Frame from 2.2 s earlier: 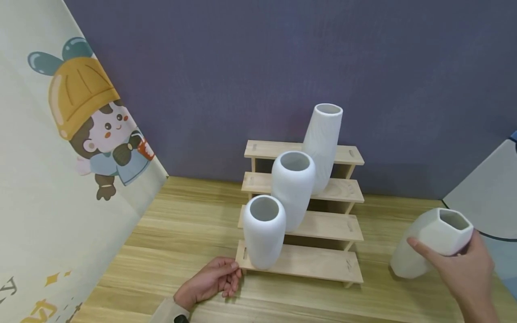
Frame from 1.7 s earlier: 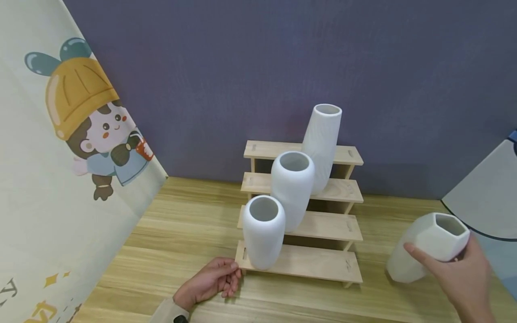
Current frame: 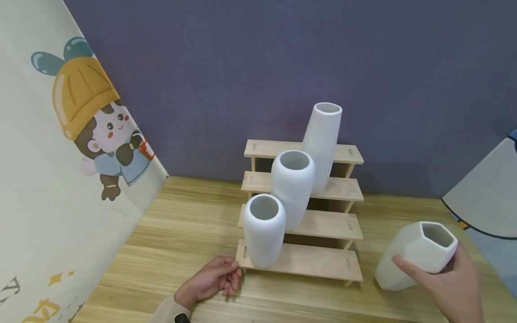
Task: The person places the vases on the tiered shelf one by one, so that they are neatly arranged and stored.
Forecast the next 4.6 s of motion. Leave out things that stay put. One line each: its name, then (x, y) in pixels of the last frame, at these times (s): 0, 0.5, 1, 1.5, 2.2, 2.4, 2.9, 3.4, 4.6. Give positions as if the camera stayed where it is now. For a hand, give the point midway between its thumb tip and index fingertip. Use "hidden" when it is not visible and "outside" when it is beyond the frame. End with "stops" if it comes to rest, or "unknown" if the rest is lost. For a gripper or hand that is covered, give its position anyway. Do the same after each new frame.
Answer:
white faceted ceramic vase: (416, 255) (410, 256) (404, 256) (405, 256) (397, 254) (393, 252) (373, 249) (373, 238) (377, 198)
right hand: (417, 249) (411, 251) (403, 251) (405, 252) (397, 250) (394, 250) (374, 246) (373, 233) (377, 191)

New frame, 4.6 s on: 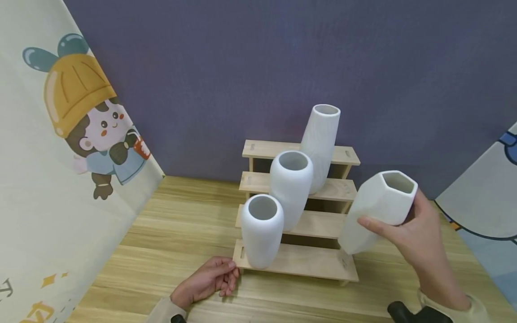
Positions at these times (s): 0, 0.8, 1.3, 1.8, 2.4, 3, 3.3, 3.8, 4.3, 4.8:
white faceted ceramic vase: (377, 211) (379, 197) (379, 200) (377, 194) (381, 181) (383, 169) (382, 156) (378, 144) (377, 132) (375, 133)
left hand: (237, 273) (236, 274) (229, 280) (224, 284) (223, 285) unknown
right hand: (377, 204) (378, 188) (379, 188) (379, 181) (383, 165) (384, 153) (383, 139) (379, 126) (378, 111) (379, 108)

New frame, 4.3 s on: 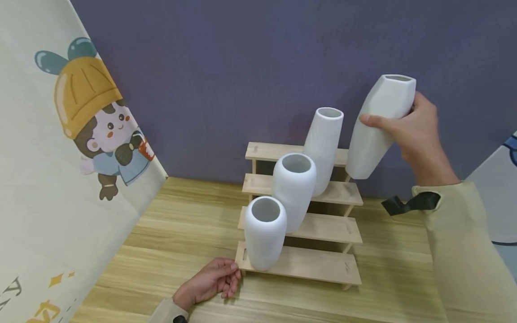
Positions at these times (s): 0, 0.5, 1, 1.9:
white faceted ceramic vase: (380, 125) (378, 125) (371, 119) (360, 117)
left hand: (239, 275) (230, 282) stops
right hand: (380, 105) (381, 102) (373, 97) (363, 95)

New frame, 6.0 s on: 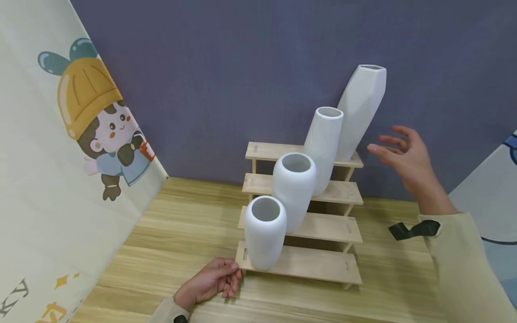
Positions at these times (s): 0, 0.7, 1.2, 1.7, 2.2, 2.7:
right hand: (387, 135) (392, 139) (396, 147) (396, 155) (396, 161) (396, 168)

